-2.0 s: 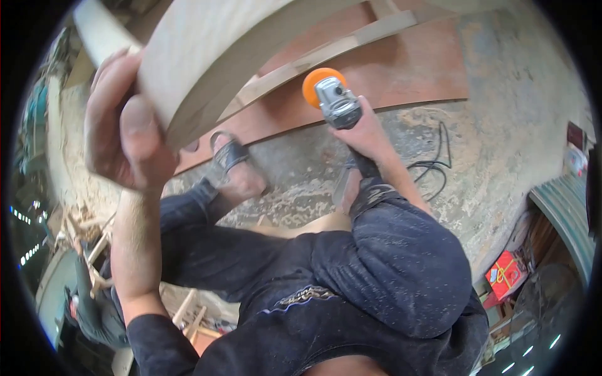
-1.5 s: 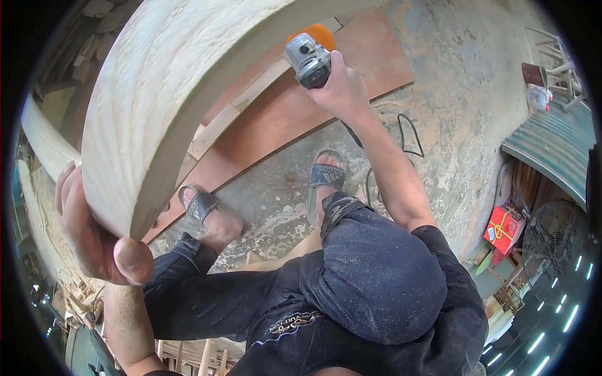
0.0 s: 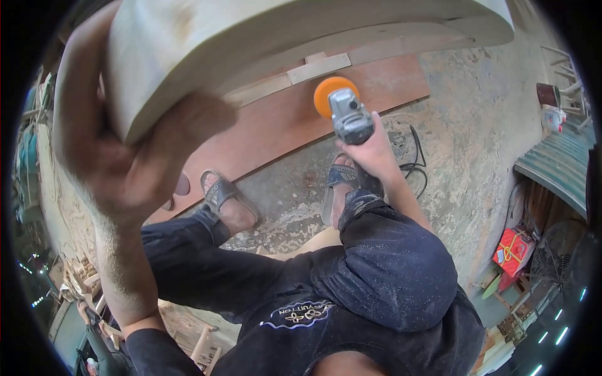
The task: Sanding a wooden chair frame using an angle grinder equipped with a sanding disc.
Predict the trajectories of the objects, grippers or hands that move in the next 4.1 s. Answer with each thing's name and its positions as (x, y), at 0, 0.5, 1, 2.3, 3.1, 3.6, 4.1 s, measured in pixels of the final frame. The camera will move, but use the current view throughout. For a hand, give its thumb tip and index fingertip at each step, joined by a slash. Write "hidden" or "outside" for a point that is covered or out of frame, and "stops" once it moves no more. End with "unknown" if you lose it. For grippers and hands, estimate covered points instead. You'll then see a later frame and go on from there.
angle grinder with orange sanding disc: (353, 122) (331, 90) (336, 83) (341, 86) (400, 163) (375, 151) (336, 111)
pale wooden chair frame: (263, 42) (266, 25) (286, 24) (302, 18) (310, 59) (305, 137) hidden
left hand: (200, 110)/(149, 11) (242, 90)/outside (230, 86)/outside (244, 81)/outside (290, 73)/outside (350, 34)/outside unknown
right hand: (336, 144)/(365, 117) (316, 104)/(336, 84) (320, 97)/(340, 81) (326, 98)/(346, 85) (382, 176)/(408, 158) (360, 169)/(384, 143) (324, 127)/(341, 107)

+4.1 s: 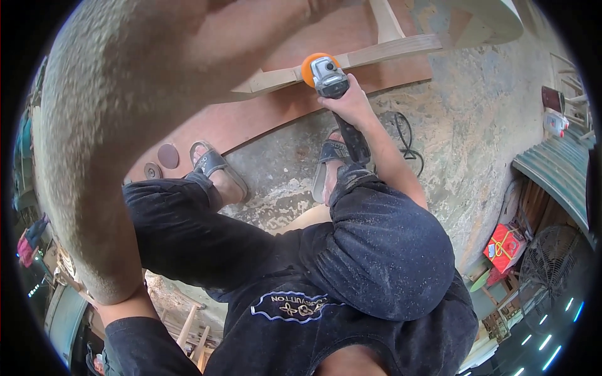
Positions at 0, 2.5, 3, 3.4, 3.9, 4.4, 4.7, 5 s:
angle grinder with orange sanding disc: (333, 86) (328, 80) (335, 82) (373, 117) (408, 142) (377, 145) (371, 135) (367, 116)
pale wooden chair frame: hidden hidden hidden hidden outside (218, 65) (241, 43) (167, 71)
right hand: (319, 101)/(338, 83) (318, 95)/(335, 74) (329, 100)/(349, 79) (358, 132)/(382, 115) (385, 160)/(412, 147) (66, 216)/(59, 172) (75, 233)/(66, 195) (270, 138)/(289, 111)

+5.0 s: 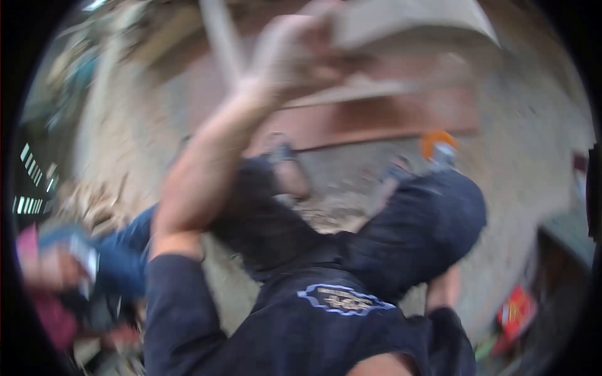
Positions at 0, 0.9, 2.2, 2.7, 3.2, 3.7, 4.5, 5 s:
angle grinder with orange sanding disc: (442, 156) (403, 160) (388, 123) (399, 117) (412, 114) (393, 118) (409, 119) (461, 173)
pale wooden chair frame: (362, 47) (431, 58) (432, 62) (430, 58) (428, 57) (421, 59) (436, 47) (411, 42)
left hand: (384, 71)/(370, 39) (427, 82)/(432, 41) (406, 86)/(416, 27) (405, 85)/(413, 28) (403, 84)/(411, 29) (398, 85)/(409, 25) (410, 77)/(417, 36) (380, 74)/(384, 38)
right hand: (364, 149)/(383, 135) (376, 132)/(390, 113) (376, 132)/(393, 119) (389, 126)/(407, 117) (397, 122)/(414, 116) (379, 126)/(396, 116) (398, 131)/(417, 121) (442, 188)/(465, 186)

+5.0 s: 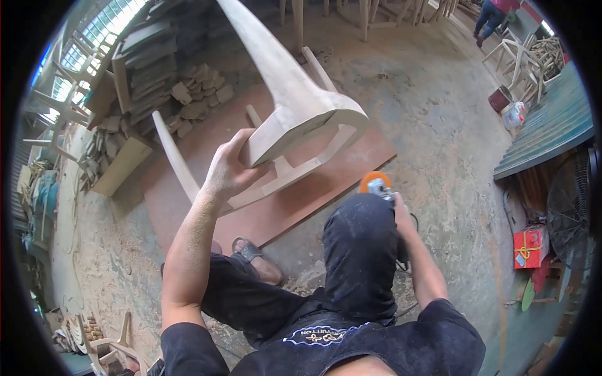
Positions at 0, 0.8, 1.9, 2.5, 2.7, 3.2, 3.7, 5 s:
angle grinder with orange sanding disc: (380, 191) (457, 115) (401, 78) (411, 94) (399, 91) (388, 110) (365, 134) (371, 169)
pale wooden chair frame: (277, 132) (217, 142) (231, 108) (222, 156) (220, 163) (222, 158) (214, 162) (250, 172)
left hand: (269, 165)/(261, 139) (158, 159)/(144, 149) (212, 122)/(195, 102) (172, 195)/(160, 172) (176, 186)/(164, 170) (150, 161)/(150, 161) (141, 179)/(137, 174) (186, 165)/(174, 164)
right hand: (372, 212)/(390, 198) (438, 120)/(456, 111) (383, 86)/(403, 77) (390, 104)/(407, 91) (380, 103)/(397, 90) (368, 125)/(381, 107) (344, 151)/(361, 126) (338, 198)/(367, 145)

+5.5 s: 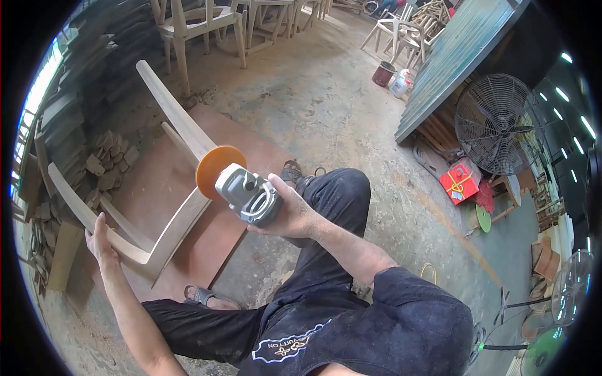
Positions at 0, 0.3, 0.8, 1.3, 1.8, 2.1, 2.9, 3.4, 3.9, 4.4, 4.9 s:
angle grinder with orange sanding disc: (256, 202) (260, 203) (233, 213) (196, 246) (179, 254) (192, 218) (183, 232) (175, 260) (221, 179) (201, 216) (174, 265)
pale wooden chair frame: (169, 221) (154, 221) (161, 222) (156, 221) (154, 218) (157, 227) (147, 236) (152, 225) (151, 230) (146, 238) (146, 231)
left hand: (100, 212)/(96, 215) (89, 218)/(88, 216) (88, 220)/(85, 226) (88, 214)/(81, 224) (87, 217)/(82, 225) (87, 219)/(81, 225) (86, 223)/(79, 228) stops
right hand: (249, 230)/(252, 189) (262, 214)/(252, 200) (232, 243)/(225, 205) (204, 271)/(198, 238) (188, 274)/(183, 243) (194, 244)/(193, 214) (194, 251)/(190, 222) (192, 272)/(184, 242) (214, 206)/(215, 187) (202, 239)/(203, 212) (190, 277)/(182, 251)

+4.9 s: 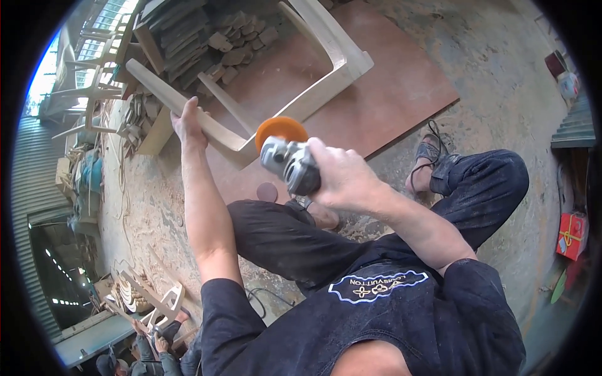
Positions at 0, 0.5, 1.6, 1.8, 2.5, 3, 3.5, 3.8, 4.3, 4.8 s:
angle grinder with orange sanding disc: (297, 168) (335, 138) (391, 104) (325, 149) (309, 159) (398, 104) (401, 106) (341, 143) (349, 132) (377, 109)
pale wooden chair frame: (273, 113) (264, 123) (273, 116) (265, 119) (271, 107) (273, 119) (268, 115) (260, 118) (260, 123) (268, 122)
left hand: (195, 99)/(184, 101) (194, 97)/(183, 100) (193, 95)/(185, 98) (191, 98)/(181, 99) (190, 102)/(180, 103) (191, 101)/(183, 101) (187, 102)/(180, 101) stops
right hand: (311, 187)/(314, 155) (332, 169)/(345, 131) (373, 130)/(381, 109) (329, 174)/(338, 137) (323, 176)/(331, 141) (378, 124)/(386, 103) (385, 125)/(388, 110) (344, 167)/(351, 132) (351, 158)/(357, 123) (366, 133)/(372, 109)

